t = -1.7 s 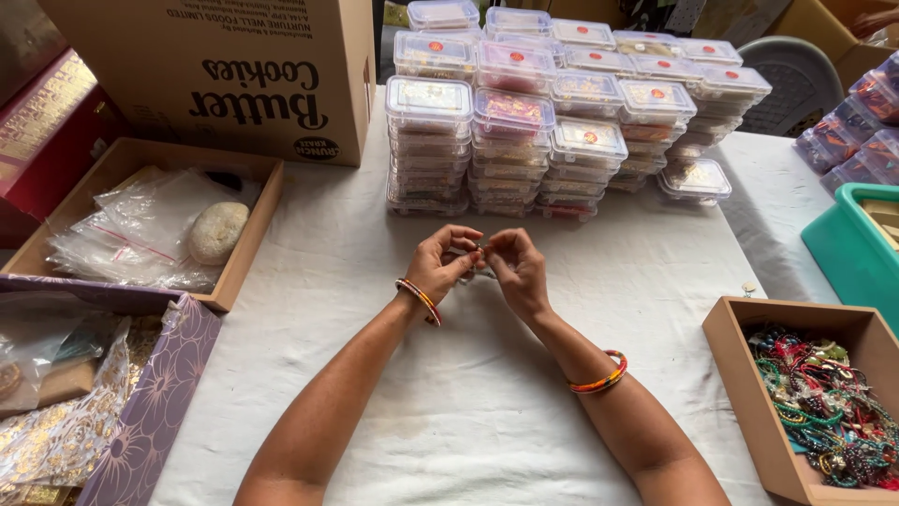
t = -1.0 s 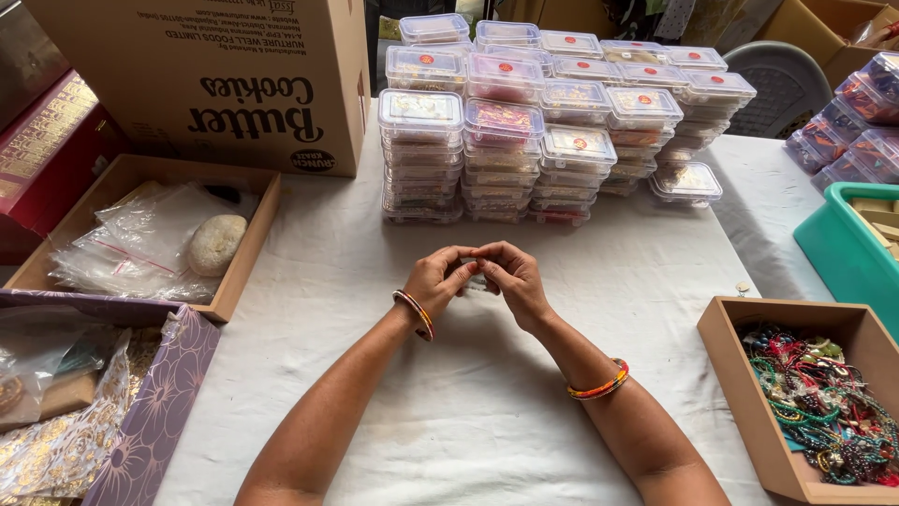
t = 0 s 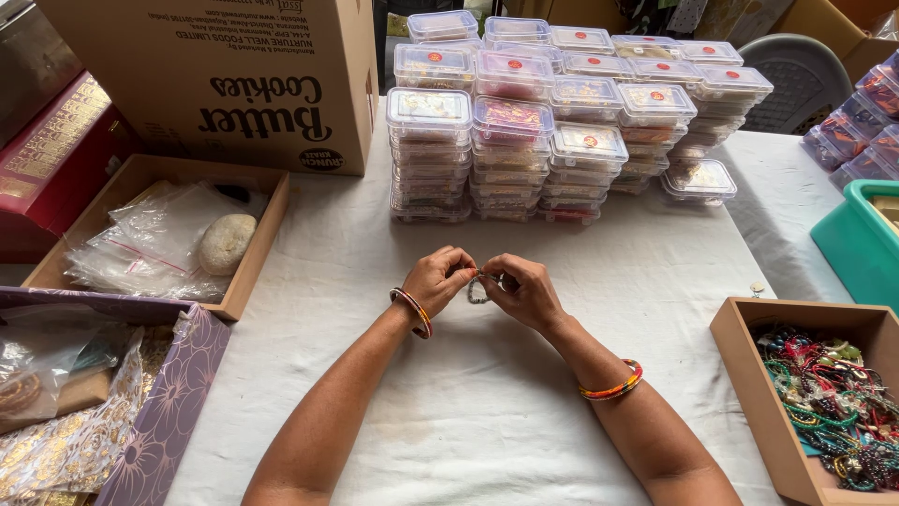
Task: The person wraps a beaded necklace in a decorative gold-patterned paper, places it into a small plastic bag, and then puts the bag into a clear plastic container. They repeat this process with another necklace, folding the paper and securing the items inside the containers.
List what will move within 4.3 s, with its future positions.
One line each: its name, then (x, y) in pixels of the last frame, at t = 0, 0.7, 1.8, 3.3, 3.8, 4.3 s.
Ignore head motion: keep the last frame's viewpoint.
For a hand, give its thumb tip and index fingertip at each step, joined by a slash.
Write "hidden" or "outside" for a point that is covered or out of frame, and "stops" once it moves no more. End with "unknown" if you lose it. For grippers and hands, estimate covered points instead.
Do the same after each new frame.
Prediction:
dark beaded necklace: (478, 288) (476, 292) (488, 222) (517, 254) stops
left hand: (474, 269)/(471, 272) (474, 276)/(471, 277) (349, 215)/(357, 216) (436, 287)/(416, 241) stops
right hand: (481, 279)/(485, 271) (477, 285)/(483, 278) (611, 220)/(622, 219) (459, 343)/(451, 343) unknown

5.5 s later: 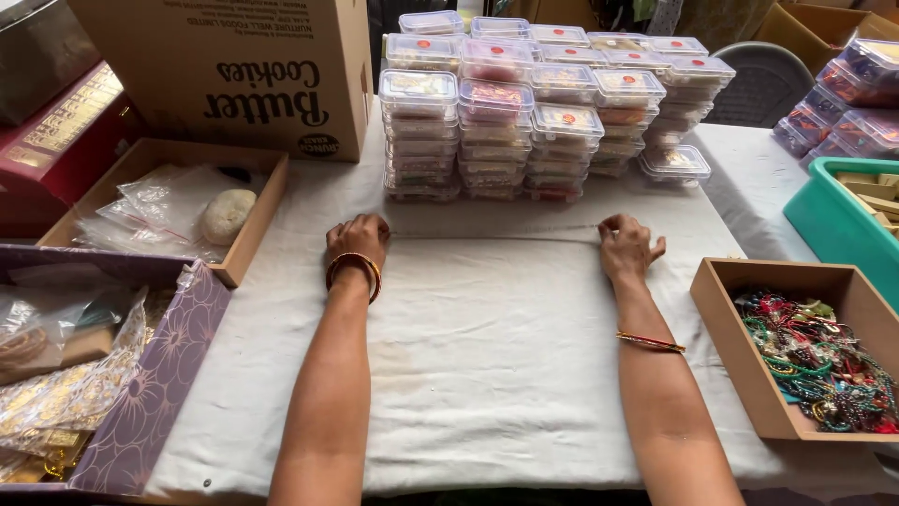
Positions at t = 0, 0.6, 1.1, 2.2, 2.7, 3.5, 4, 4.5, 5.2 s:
dark beaded necklace: (492, 235) (511, 217) (489, 237) (484, 234) (503, 235) (493, 237) (498, 245) (533, 248) (536, 245)
left hand: (379, 232)/(381, 228) (412, 237)/(413, 229) (380, 233)/(382, 215) (378, 234)/(372, 226) (389, 234)/(392, 231) (389, 230)/(391, 227) (385, 220)/(393, 222) (436, 234)/(443, 237) (462, 211)/(471, 209)
right hand: (602, 227)/(602, 228) (622, 227)/(617, 222) (605, 235)/(595, 226) (591, 241)/(589, 240) (610, 227)/(611, 226) (518, 224)/(544, 199) (427, 233)/(428, 229) (438, 226)/(435, 214) (467, 216)/(466, 212)

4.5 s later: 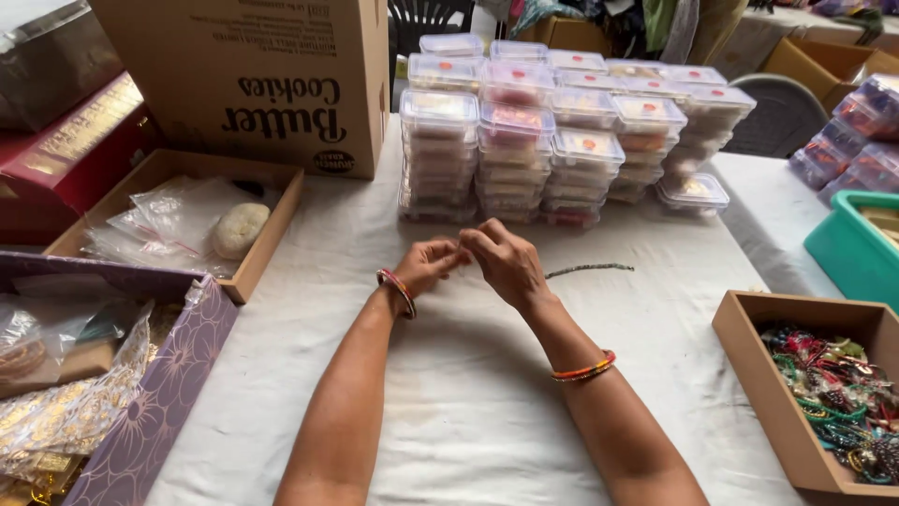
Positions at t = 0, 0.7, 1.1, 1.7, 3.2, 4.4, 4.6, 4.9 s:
dark beaded necklace: (565, 271) (562, 269) (564, 270) (565, 269) (489, 245) (485, 250) (482, 232) (481, 236)
left hand: (460, 251)/(466, 255) (488, 229)/(496, 228) (475, 226)/(481, 215) (471, 241)/(484, 232) (474, 240)/(488, 242) (483, 230)/(487, 247) (487, 239)/(489, 231) (478, 239)/(485, 235)
right hand: (466, 244)/(463, 232) (492, 235)/(491, 231) (480, 251)/(478, 241) (479, 252)/(487, 247) (500, 235)/(500, 240) (496, 236)/(501, 234) (492, 241)/(495, 242) (491, 255)/(488, 236)

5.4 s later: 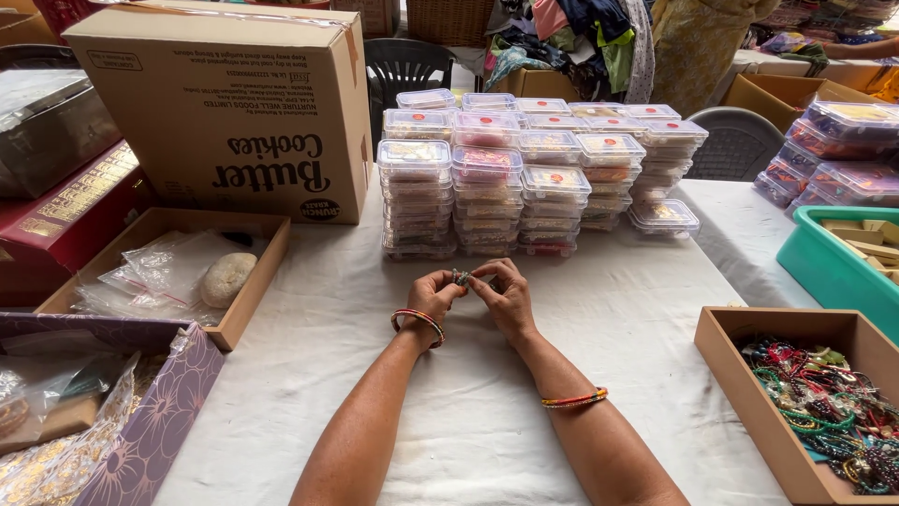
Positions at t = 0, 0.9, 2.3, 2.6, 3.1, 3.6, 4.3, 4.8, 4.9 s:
left hand: (462, 285)/(466, 281) (452, 272)/(450, 275) (450, 285)/(453, 277) (452, 288)/(459, 279) (453, 286)/(456, 277) (460, 289)/(460, 267) (460, 293)/(465, 269) (461, 285)/(470, 260) (462, 283)/(474, 257)
right hand: (470, 281)/(473, 278) (457, 305)/(449, 301) (468, 286)/(466, 281) (480, 288)/(470, 276) (465, 289)/(461, 284) (465, 290)/(467, 278) (469, 281)/(463, 280) (477, 270)/(475, 266) (480, 268)/(479, 263)

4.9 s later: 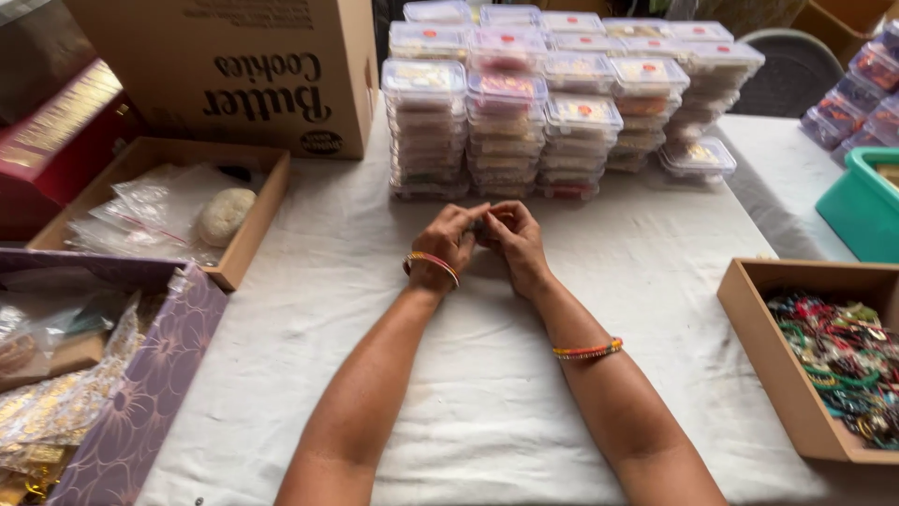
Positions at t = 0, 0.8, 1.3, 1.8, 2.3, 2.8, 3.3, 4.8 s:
dark beaded necklace: (479, 226) (476, 235) (476, 230) (475, 242) (466, 252) (466, 251) (462, 248) (467, 242)
small clear plastic zip bag: hidden hidden hidden hidden hidden hidden (176, 128) (383, 243)
left hand: (471, 232)/(485, 203) (477, 227)/(476, 219) (475, 226)/(469, 206) (428, 188)/(415, 176) (177, 218)/(143, 196) (182, 221)/(177, 188) (152, 157)/(148, 151) (416, 274)/(407, 251)
right hand: (491, 216)/(491, 210) (483, 232)/(480, 220) (487, 224)/(479, 201) (477, 234)/(471, 222) (467, 247)/(462, 232) (468, 248)/(464, 233) (467, 243)/(461, 228) (469, 235)/(465, 222)

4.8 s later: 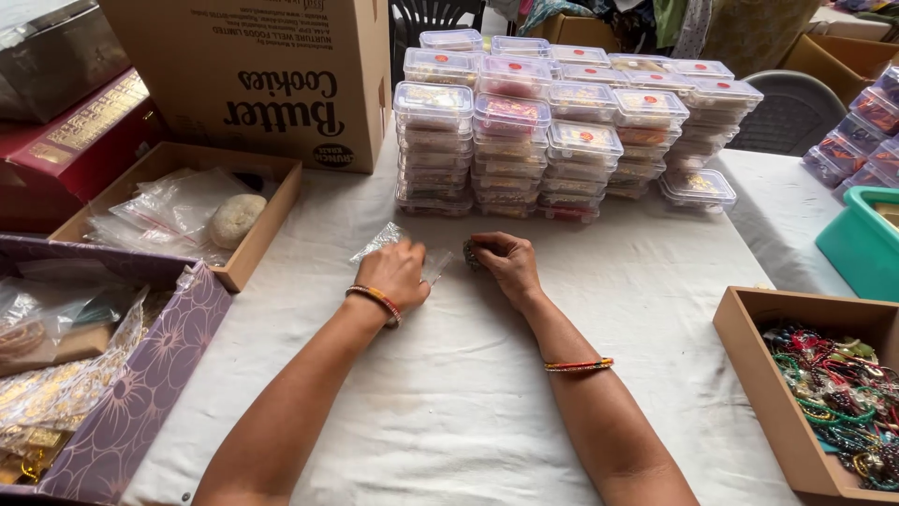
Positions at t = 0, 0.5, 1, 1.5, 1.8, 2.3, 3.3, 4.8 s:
dark beaded necklace: (472, 253) (469, 256) (443, 262) (440, 263) (431, 277) (436, 269) (453, 291) (455, 270)
small clear plastic zip bag: (393, 250) (402, 244) (400, 239) (421, 246) (413, 250) (407, 259) (453, 248) (453, 265)
left hand: (422, 281)/(415, 259) (430, 275)/(425, 279) (403, 257)/(411, 253) (417, 251)/(406, 248) (406, 252)/(413, 243) (428, 272)/(442, 246) (430, 247)/(410, 208) (402, 259)/(415, 258)
right hand: (474, 247)/(471, 235) (470, 253)/(467, 239) (444, 261)/(438, 252) (446, 265)/(434, 250) (444, 277)/(427, 270) (444, 265)/(442, 262) (478, 239)/(471, 234) (491, 259)/(483, 253)

